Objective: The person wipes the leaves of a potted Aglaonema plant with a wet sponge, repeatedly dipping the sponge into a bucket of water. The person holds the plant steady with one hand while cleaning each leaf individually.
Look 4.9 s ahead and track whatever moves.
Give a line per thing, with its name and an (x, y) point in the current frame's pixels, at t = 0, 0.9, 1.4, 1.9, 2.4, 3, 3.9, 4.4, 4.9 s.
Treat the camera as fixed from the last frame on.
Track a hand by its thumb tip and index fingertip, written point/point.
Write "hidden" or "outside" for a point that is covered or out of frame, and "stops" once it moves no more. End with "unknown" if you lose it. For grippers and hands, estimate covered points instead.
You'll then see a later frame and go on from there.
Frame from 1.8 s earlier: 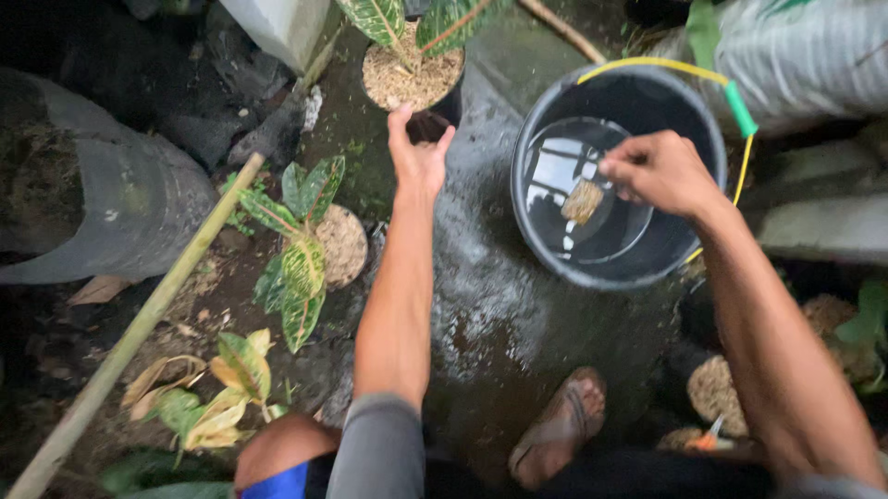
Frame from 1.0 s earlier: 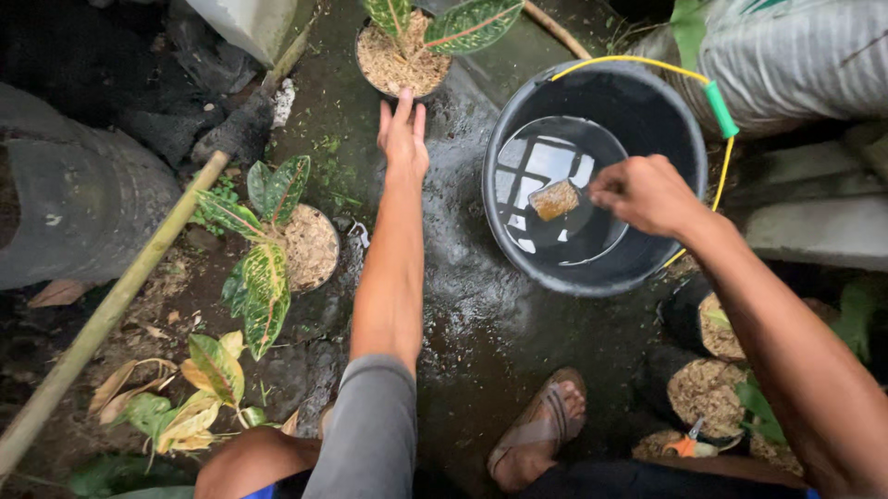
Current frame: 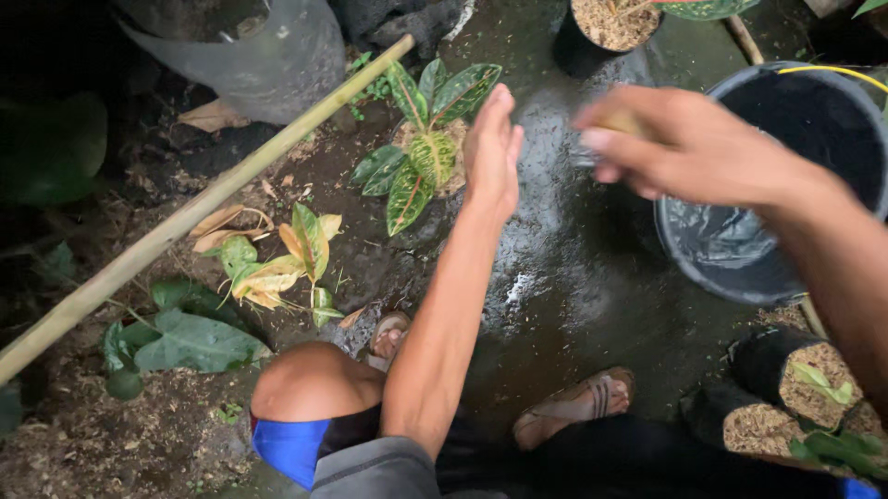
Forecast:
yellow sponge: (620, 125) (505, 112) (581, 187) (659, 148) (737, 170) hidden hidden (573, 106) (568, 157)
potted Aglaonema with green and yellow speckled leaves: (431, 150) (431, 150) (431, 150) (427, 144) (454, 159) (462, 166) (454, 140) (461, 157) (461, 157)
left hand: (502, 100)/(499, 88) (485, 178)/(483, 160) (410, 191)/(413, 188) (422, 184)/(424, 185) (452, 212)/(438, 198) (453, 210)/(443, 202) (467, 155)/(447, 160) (451, 165)/(446, 170) (413, 195)/(426, 176)
right hand: (605, 146)/(593, 133) (485, 125)/(517, 133) (553, 201)/(575, 205) (650, 177)/(646, 174) (750, 183)/(741, 175) (729, 202)/(725, 199) (466, 164)/(475, 159) (564, 124)/(579, 126) (705, 194)/(702, 189)

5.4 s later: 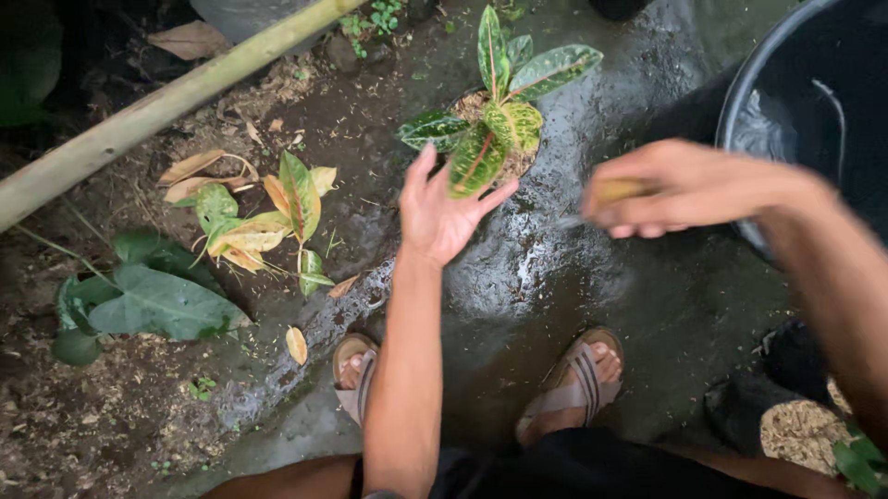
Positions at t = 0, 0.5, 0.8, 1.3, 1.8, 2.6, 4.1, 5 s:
yellow sponge: (619, 190) (490, 121) (478, 155) (464, 159) (463, 168) (457, 199) (506, 137) (451, 164)
left hand: (432, 145)/(479, 135) (446, 134)/(479, 128) (451, 140)/(480, 131) (439, 147)/(479, 132) (426, 157)/(485, 138) (418, 163)/(478, 135) (474, 135)/(484, 140) (454, 113)/(489, 115)
right hand: (621, 217)/(599, 214) (509, 145)/(487, 121) (496, 168)/(477, 162) (507, 183)/(474, 162) (499, 182)/(472, 170) (483, 225)/(473, 213) (520, 152)/(518, 127) (480, 185)/(467, 163)

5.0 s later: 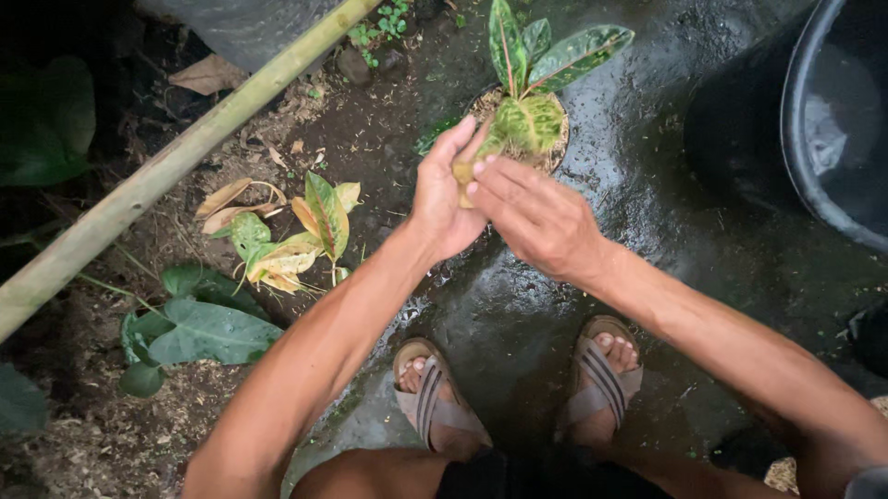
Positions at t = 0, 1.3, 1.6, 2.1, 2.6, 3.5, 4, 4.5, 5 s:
yellow sponge: (465, 180) (507, 160) (481, 194) (480, 223) (516, 203) (646, 148) (531, 93) (498, 138) (492, 189)
left hand: (465, 123)/(504, 118) (471, 143)/(493, 139) (476, 143)/(502, 147) (471, 152)/(489, 146) (483, 167)/(489, 148) (510, 181)/(514, 172) (542, 154)/(542, 123) (452, 117)/(518, 119) (450, 107)/(526, 122)
right hand: (498, 199)/(481, 179) (523, 172)/(518, 157) (507, 207)/(498, 198) (508, 230)/(494, 217) (542, 215)/(532, 197) (670, 136)/(671, 126) (567, 97)/(545, 79) (532, 148)/(506, 135) (521, 202)/(499, 187)

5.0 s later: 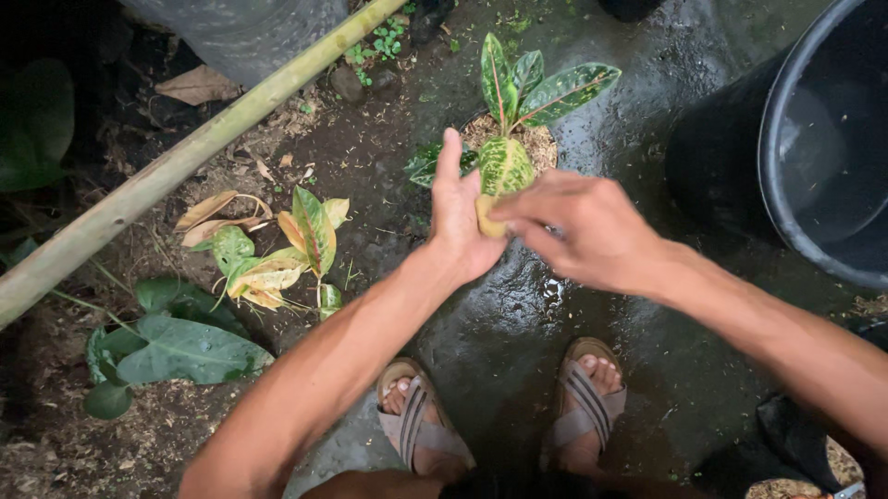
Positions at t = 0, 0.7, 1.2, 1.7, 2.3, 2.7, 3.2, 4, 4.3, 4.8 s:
yellow sponge: (491, 216) (593, 183) (533, 138) (523, 139) (561, 96) (702, 112) outside (662, 196) (620, 218) hidden
left hand: (450, 134)/(524, 151) (510, 206)/(505, 148) (507, 119)/(520, 122) (510, 107)/(508, 110) (501, 140)/(524, 132) (532, 210)/(533, 182) (534, 179)/(534, 160) (490, 148)/(488, 124) (394, 204)/(400, 197) (479, 235)/(479, 214)
right hand: (519, 230)/(498, 215) (608, 174)/(602, 162) (544, 130)/(544, 108) (533, 132)/(535, 121) (598, 88)/(595, 78) unknown

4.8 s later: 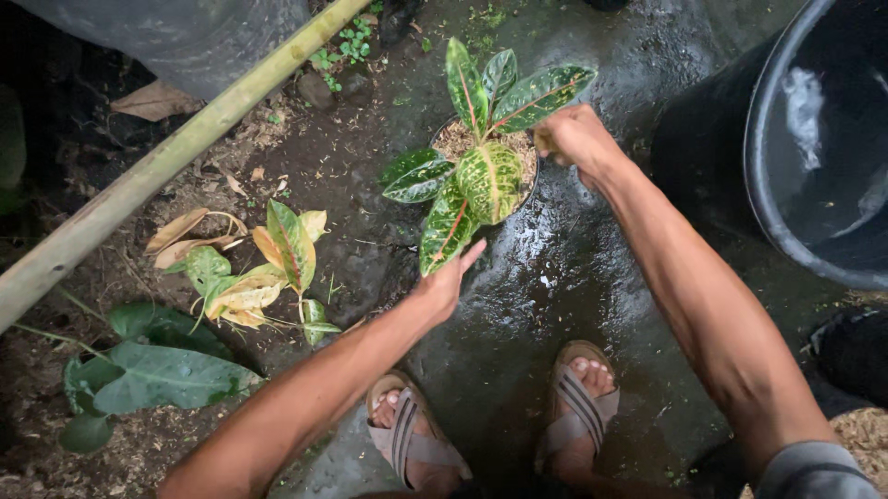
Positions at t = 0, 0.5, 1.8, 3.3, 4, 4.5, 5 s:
yellow sponge: hidden hidden hidden (556, 196) (884, 127) hidden hidden
left hand: (461, 238)/(460, 216) (420, 134)/(435, 137) (519, 188)/(450, 126) (455, 160)/(451, 149) (435, 213)/(444, 172) (512, 294)/(535, 254) (510, 172)/(499, 128)
right hand: (542, 128)/(540, 144) (552, 172)/(536, 171) (538, 203)/(530, 189) (540, 200)/(540, 167) (843, 125)/(852, 106) (781, 191)/(786, 187) (824, 127)/(809, 116)

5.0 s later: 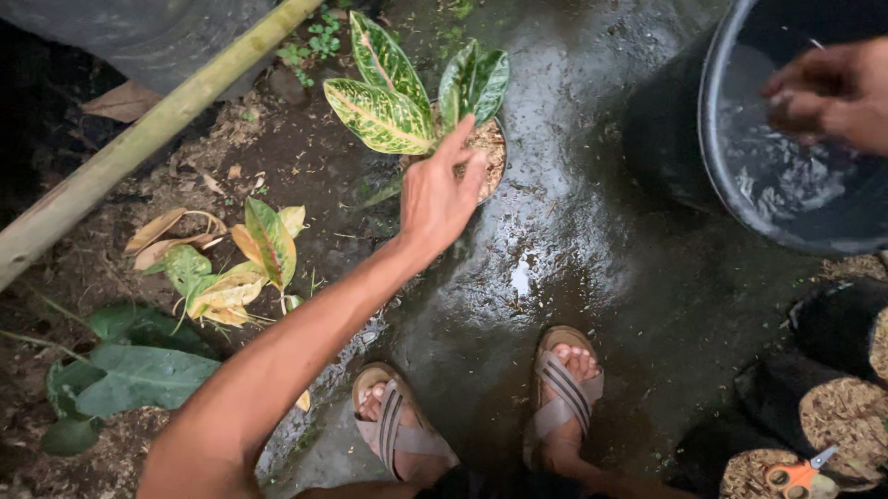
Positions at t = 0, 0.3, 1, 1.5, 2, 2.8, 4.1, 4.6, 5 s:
yellow sponge: hidden hidden hidden (677, 224) (527, 302) (441, 182) (445, 199) (434, 227) (427, 239)
left hand: (478, 161)/(467, 118) (478, 138)/(457, 104) (472, 147)/(472, 140) (455, 285)/(462, 282) (409, 234)/(427, 235) (410, 186)/(457, 176) (387, 172)/(457, 168) (387, 173)/(454, 169) (388, 173)/(447, 174)
right hand: (781, 109)/(768, 98) (528, 130)/(533, 118) (480, 106)/(508, 96) (660, 204)/(654, 197) (541, 315)/(505, 293) (457, 204)/(443, 189) (469, 213)/(449, 205) (462, 230)/(444, 219) (446, 258)/(436, 247)

